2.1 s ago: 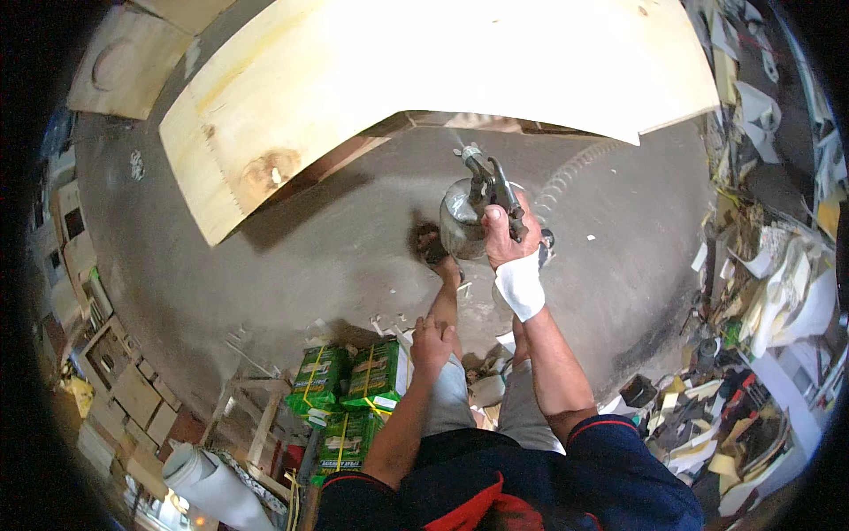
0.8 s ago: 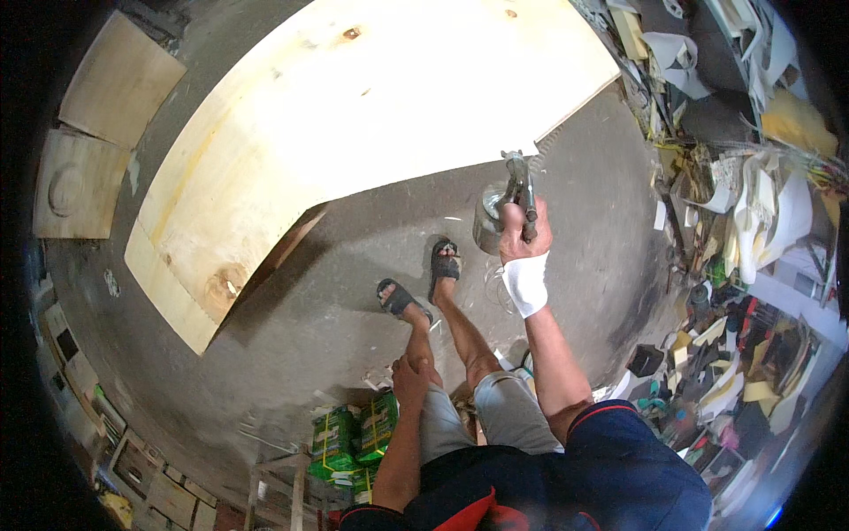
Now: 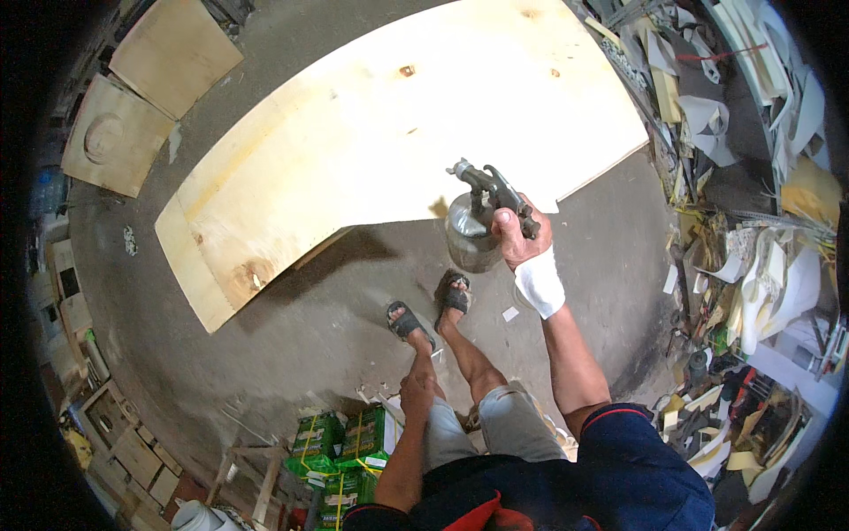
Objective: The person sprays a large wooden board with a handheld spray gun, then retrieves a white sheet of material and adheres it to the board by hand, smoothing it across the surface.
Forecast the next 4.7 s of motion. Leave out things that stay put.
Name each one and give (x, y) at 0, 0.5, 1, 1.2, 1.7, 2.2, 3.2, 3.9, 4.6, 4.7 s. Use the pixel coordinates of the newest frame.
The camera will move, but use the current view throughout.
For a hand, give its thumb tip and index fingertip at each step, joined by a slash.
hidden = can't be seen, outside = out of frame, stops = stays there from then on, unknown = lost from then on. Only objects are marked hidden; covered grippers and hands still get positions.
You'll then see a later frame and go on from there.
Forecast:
metal spray gun with canister: (480, 208) (543, 147) (584, 131) (536, 172) (420, 290) (330, 314) (239, 369) (228, 355) (261, 315) (255, 321)
coiled air hose: (564, 233) (563, 250) (573, 229) (560, 259) (474, 264) (389, 298) (284, 359) (268, 359) (301, 325) (299, 325)
left hand: (431, 378)/(413, 374) (428, 376)/(414, 374) (422, 380)/(396, 373) (411, 390)/(384, 379) (350, 408)/(332, 389) (339, 423)/(325, 404) (342, 428)/(329, 412) (345, 429)/(336, 416) (339, 428)/(327, 407) (337, 425)/(326, 406)
right hand: (499, 204)/(497, 211) (554, 136)/(552, 155) (590, 120)/(584, 137) (550, 167)/(549, 171) (426, 296)/(431, 290) (329, 321)/(344, 311) (240, 383)/(245, 364) (227, 363)/(231, 346) (254, 318)/(270, 308) (248, 325)/(263, 311)

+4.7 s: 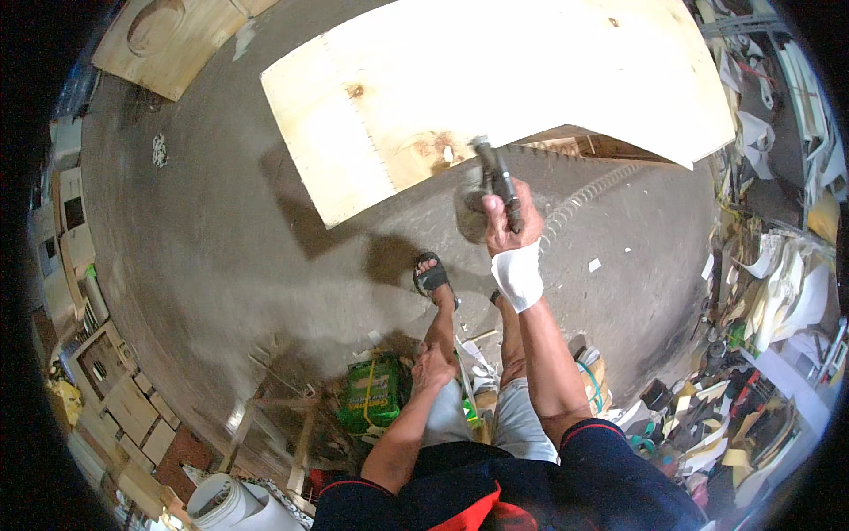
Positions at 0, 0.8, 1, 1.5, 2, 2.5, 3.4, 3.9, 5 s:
metal spray gun with canister: (487, 190) (545, 151) (469, 174) (389, 220) (541, 174) (656, 192) (737, 196) (780, 197) hidden
coiled air hose: (588, 194) (608, 183) (577, 199) (536, 218) (631, 192) (703, 199) (747, 171) (781, 178) hidden
left hand: (452, 363)/(434, 340) (456, 357)/(437, 337) (454, 358)/(435, 340) (459, 356)/(438, 339) (456, 351)/(433, 337) (457, 332)/(436, 328) (584, 264)/(567, 261) (659, 254)/(644, 257) (715, 147)/(706, 154)
right hand: (483, 192)/(498, 181) (551, 145)/(554, 146) (470, 179)/(481, 170) (388, 225)/(403, 205) (546, 173)/(555, 169) (664, 194)/(657, 185) (739, 206)/(735, 197) (783, 209)/(778, 194) unknown

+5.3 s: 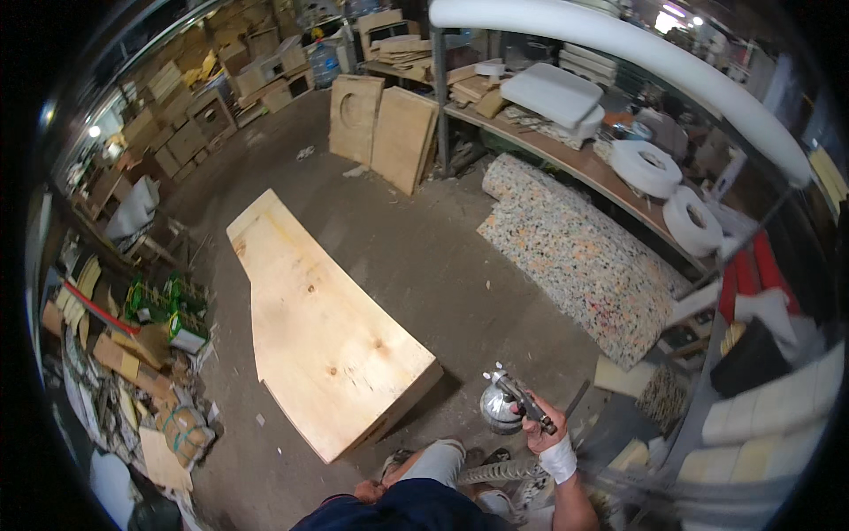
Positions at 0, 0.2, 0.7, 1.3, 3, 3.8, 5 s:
metal spray gun with canister: (508, 400) (520, 328) (436, 248) (444, 284) (371, 242) (401, 283) (393, 300)
coiled air hose: (494, 473) (528, 410) (465, 295) (488, 281) (461, 255) (455, 257) (452, 282)
left hand: (385, 491)/(379, 489) (410, 494)/(406, 497) (470, 414)/(475, 422) (543, 339)/(547, 349) (524, 276)/(527, 301) (499, 256)/(499, 277) (493, 278)/(494, 299)
right hand: (521, 425)/(525, 395) (542, 343)/(535, 318) (457, 234)/(446, 240) (457, 275)/(440, 282) (366, 236)/(369, 237) (399, 276)/(396, 280) (395, 297)/(388, 296)

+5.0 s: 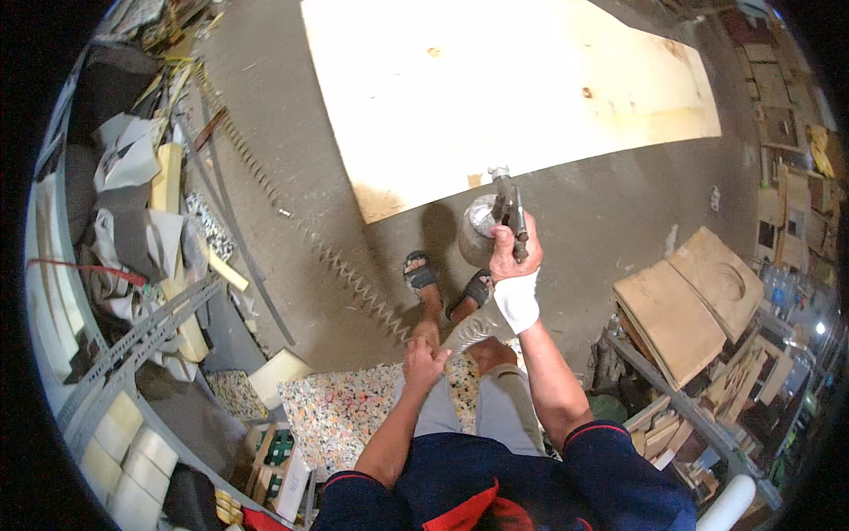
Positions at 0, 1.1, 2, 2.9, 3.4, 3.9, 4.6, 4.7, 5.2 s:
metal spray gun with canister: (496, 218) (618, 200) (674, 159) (681, 187) (706, 176) (689, 177) (716, 178) (718, 174) (726, 162)
coiled air hose: (460, 339) (586, 305) (622, 275) (668, 262) (678, 253) (687, 256) (705, 232) (713, 223) (734, 195)
left hand: (449, 352)/(425, 333) (499, 329)/(474, 322) (529, 311)/(504, 302) (562, 306)/(538, 310) (583, 298)/(563, 298) (595, 296)/(577, 289) (686, 148)/(684, 146) (690, 126)/(688, 124) (678, 109)/(680, 107)
right hand: (497, 226)/(509, 210) (631, 202)/(624, 195) (683, 157)/(677, 161) (690, 191)/(678, 188) (710, 178)/(705, 180) (703, 182)/(688, 180) (725, 183)/(716, 182) (726, 181)/(718, 178) (736, 173)/(725, 162)

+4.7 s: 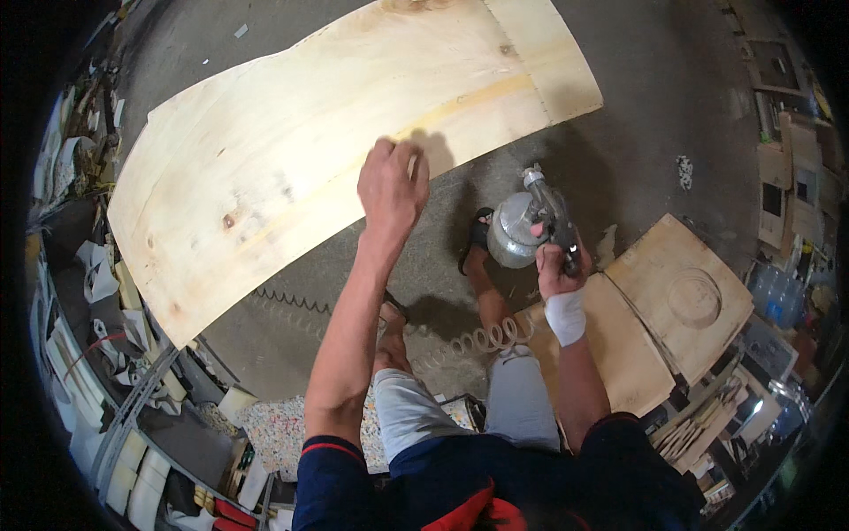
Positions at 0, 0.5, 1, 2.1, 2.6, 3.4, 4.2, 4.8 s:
metal spray gun with canister: (531, 222) (560, 186) (574, 182) (611, 178) (543, 216) (420, 238) (442, 224) (660, 122)
coiled air hose: (464, 345) (526, 290) (548, 287) (535, 327) (515, 361) (473, 396) (517, 365) (667, 245)
left hand: (420, 156)/(415, 153) (442, 109)/(449, 103) (451, 117)/(450, 109) (419, 341)/(405, 335) (431, 371)/(418, 367) (439, 381)/(430, 380) (464, 371)/(460, 372) (551, 321)/(539, 325)
right hand: (544, 239)/(543, 225) (577, 213)/(574, 180) (591, 206)/(584, 180) (621, 177)/(617, 178) (563, 212)/(557, 223) (428, 225)/(435, 215) (464, 221)/(462, 208) (675, 131)/(654, 111)

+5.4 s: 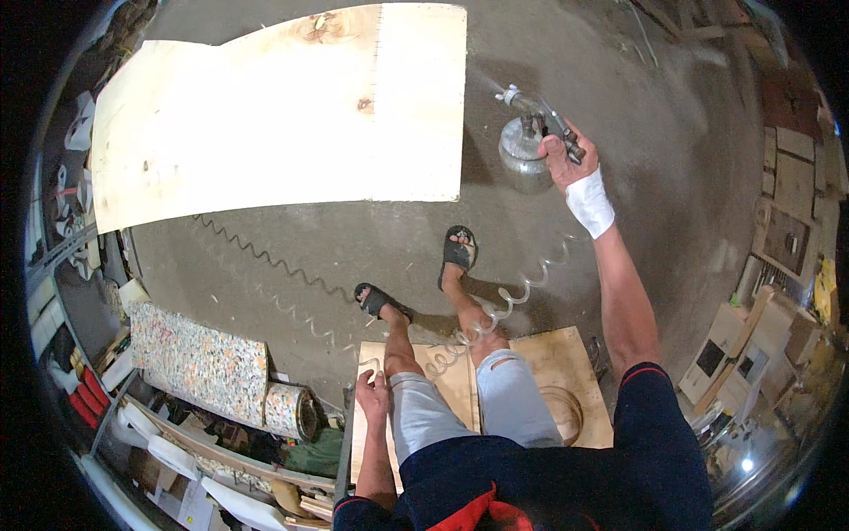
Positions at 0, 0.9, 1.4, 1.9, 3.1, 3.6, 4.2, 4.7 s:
metal spray gun with canister: (531, 133) (370, 220) (224, 235) (142, 215) (95, 253) (135, 279) (116, 284) (90, 271)
coiled air hose: (451, 348) (322, 376) (236, 371) (146, 318) (97, 300) (125, 320) (106, 314) (88, 310)
left hand: (380, 373)/(372, 372) (295, 370)/(292, 367) (260, 370)/(258, 370) (207, 338)/(208, 337) (143, 310)/(147, 310) (128, 330)/(129, 333) (121, 319)/(124, 318) (109, 307)/(112, 308)
right hand: (545, 138)/(546, 144) (389, 233)/(407, 220) (218, 224)/(237, 210) (130, 207)/(153, 199) (89, 255)/(102, 249) (126, 281)/(142, 279) (114, 291)/(121, 294) (87, 277)/(95, 273)

